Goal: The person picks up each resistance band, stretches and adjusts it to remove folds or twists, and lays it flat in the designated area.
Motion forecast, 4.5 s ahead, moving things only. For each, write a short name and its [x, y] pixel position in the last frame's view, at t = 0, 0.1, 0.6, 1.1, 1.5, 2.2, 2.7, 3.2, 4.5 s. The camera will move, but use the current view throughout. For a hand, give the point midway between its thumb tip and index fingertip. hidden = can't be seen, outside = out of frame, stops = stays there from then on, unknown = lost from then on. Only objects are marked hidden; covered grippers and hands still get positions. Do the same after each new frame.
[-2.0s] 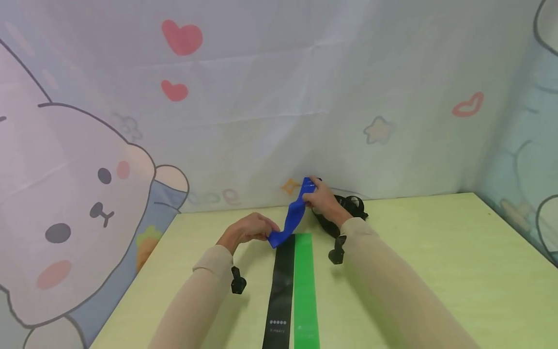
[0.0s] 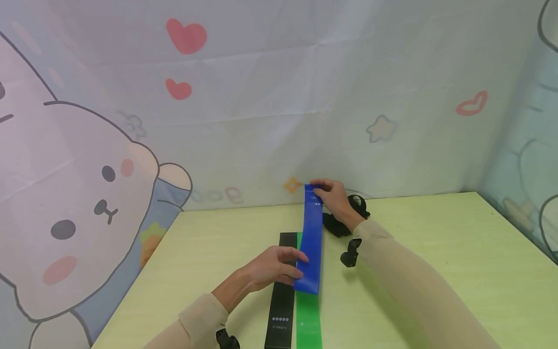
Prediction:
blue resistance band: [311, 239] [312, 239] [314, 242] [316, 245] [318, 248] [325, 263] [328, 279] [328, 282] [326, 285]
left hand: [302, 262] [302, 263] [306, 266] [308, 272] [310, 284] [321, 301] [326, 318] [327, 329] [321, 331]
right hand: [308, 186] [309, 186] [310, 186] [312, 188] [313, 190] [311, 207] [315, 223] [315, 226] [315, 230]

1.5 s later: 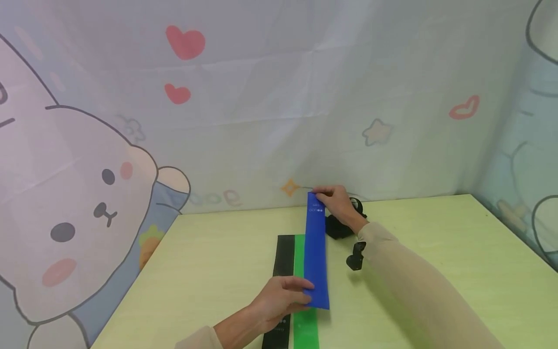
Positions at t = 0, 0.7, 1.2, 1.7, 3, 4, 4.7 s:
blue resistance band: [316, 249] [322, 265] [325, 281] [325, 283] [323, 286] stops
left hand: [307, 285] [318, 301] [322, 319] [324, 329] [318, 332] [321, 334] [322, 335]
right hand: [310, 192] [308, 209] [312, 224] [312, 228] stops

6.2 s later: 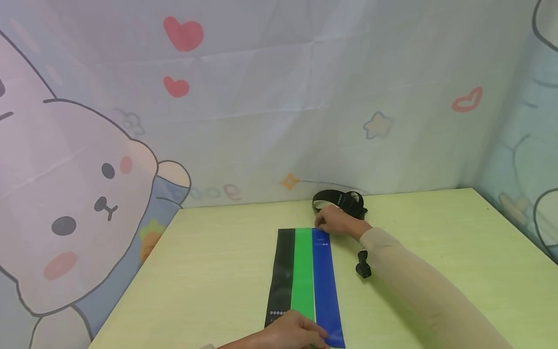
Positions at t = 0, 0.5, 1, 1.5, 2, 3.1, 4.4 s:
black resistance band with white print: [352, 204] [352, 204] [352, 204] [352, 204] [352, 204] [352, 204] [347, 215]
left hand: [321, 332] [320, 331] [319, 330] [318, 329] [322, 332] [319, 295] [315, 223]
right hand: [313, 225] [313, 225] [314, 225] [313, 225] [313, 224] [315, 213] [346, 196]

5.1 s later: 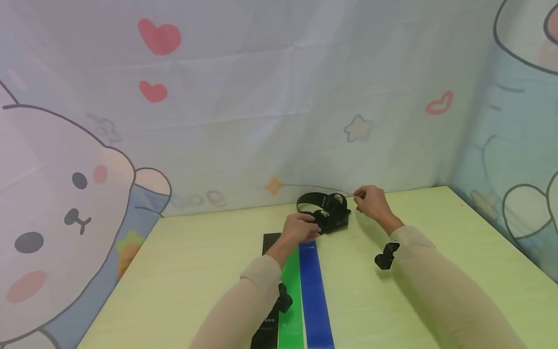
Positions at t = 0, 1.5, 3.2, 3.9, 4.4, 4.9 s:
black resistance band with white print: [333, 215] [339, 213] [361, 235] [360, 238] stops
left hand: [311, 218] [320, 214] [330, 230] [335, 253] [338, 259] [341, 271]

